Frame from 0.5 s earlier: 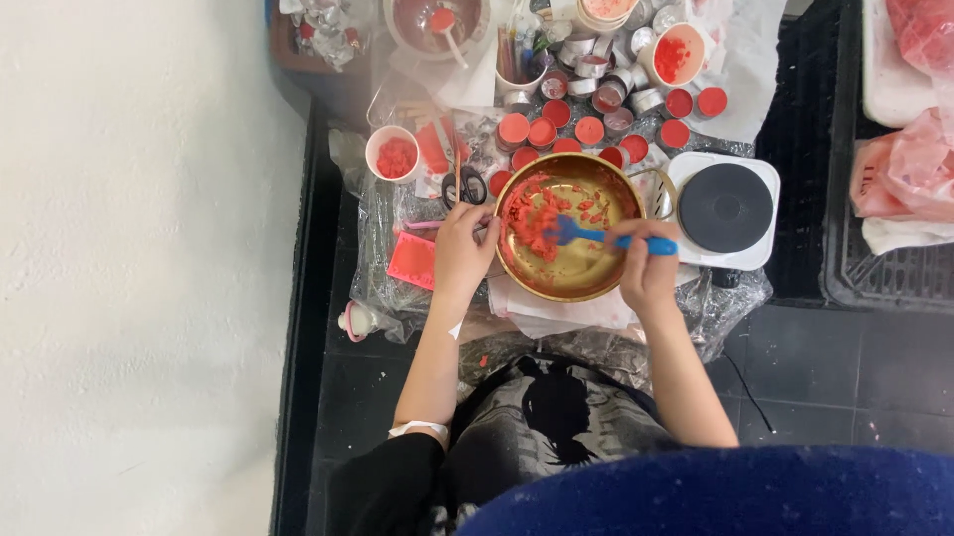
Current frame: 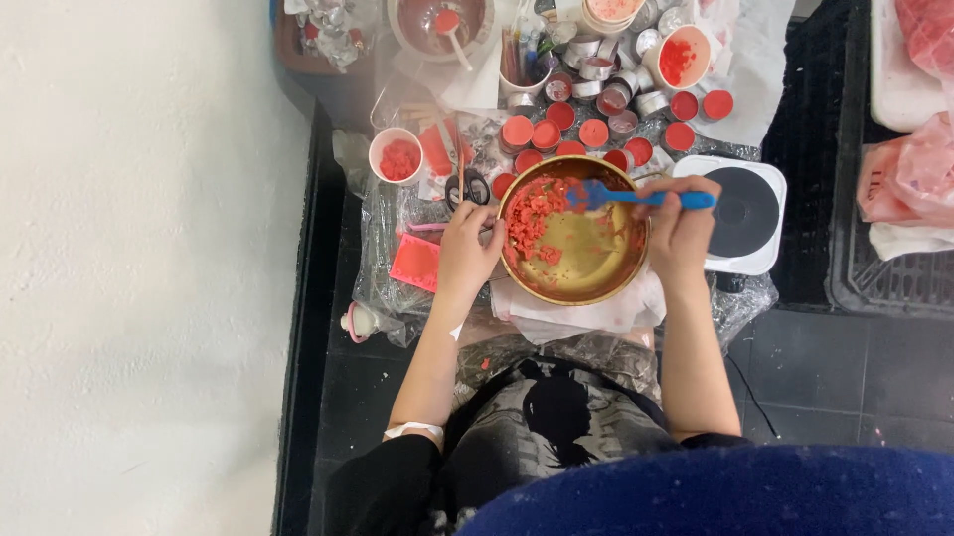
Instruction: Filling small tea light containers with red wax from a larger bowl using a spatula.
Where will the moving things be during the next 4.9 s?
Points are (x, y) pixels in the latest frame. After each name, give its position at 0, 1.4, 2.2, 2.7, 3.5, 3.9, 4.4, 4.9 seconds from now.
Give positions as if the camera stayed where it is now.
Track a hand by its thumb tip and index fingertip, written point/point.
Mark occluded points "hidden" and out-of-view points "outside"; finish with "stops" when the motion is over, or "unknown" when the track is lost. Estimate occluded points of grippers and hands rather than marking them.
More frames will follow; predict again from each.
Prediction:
blue spatula: (634, 197) (576, 241) (585, 226) (590, 250) (628, 254) (667, 276) (660, 279) (598, 251)
crumbled red wax: (534, 220) (532, 224) (529, 233) (533, 228) (535, 235) (541, 240) (541, 240) (531, 225)
left hand: (500, 221)/(496, 212) (497, 211)/(493, 211) (495, 213)/(491, 212) (496, 213)/(493, 212) (499, 211)/(495, 211) (577, 155)/(576, 136) (584, 123)/(583, 107) (540, 170)/(517, 147)
right hand: (671, 191)/(677, 187) (604, 220)/(599, 239) (603, 237)/(599, 231) (604, 258)/(599, 254) (681, 261)/(656, 265) (727, 284)/(698, 283) (715, 285)/(693, 282) (624, 253)/(620, 254)

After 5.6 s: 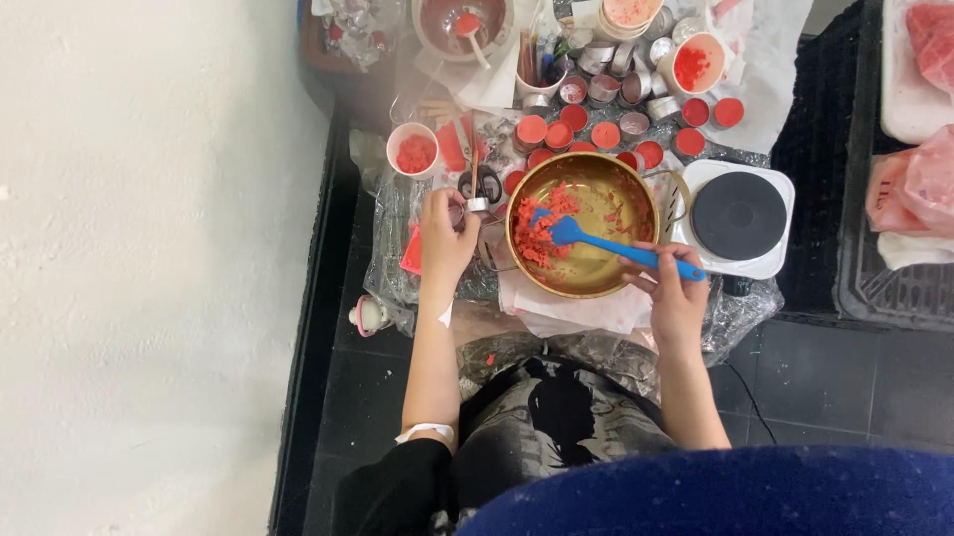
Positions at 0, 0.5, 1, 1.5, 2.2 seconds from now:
blue spatula: (623, 250) (640, 230) (606, 253) (654, 241) (643, 262)
small metal tea light cup: (458, 216) (456, 223) (469, 223) (521, 222) (562, 207)
crumbled red wax: (540, 229) (537, 232) (527, 240) (549, 243) (550, 248)
left hand: (470, 211)/(457, 200) (478, 213)/(463, 209) (496, 210)/(474, 186) (535, 239)/(520, 199) (571, 230)/(563, 184)
right hand: (666, 253)/(661, 253) (678, 233)/(674, 230) (645, 249)/(637, 251) (710, 250)/(700, 248) (665, 294)/(667, 292)

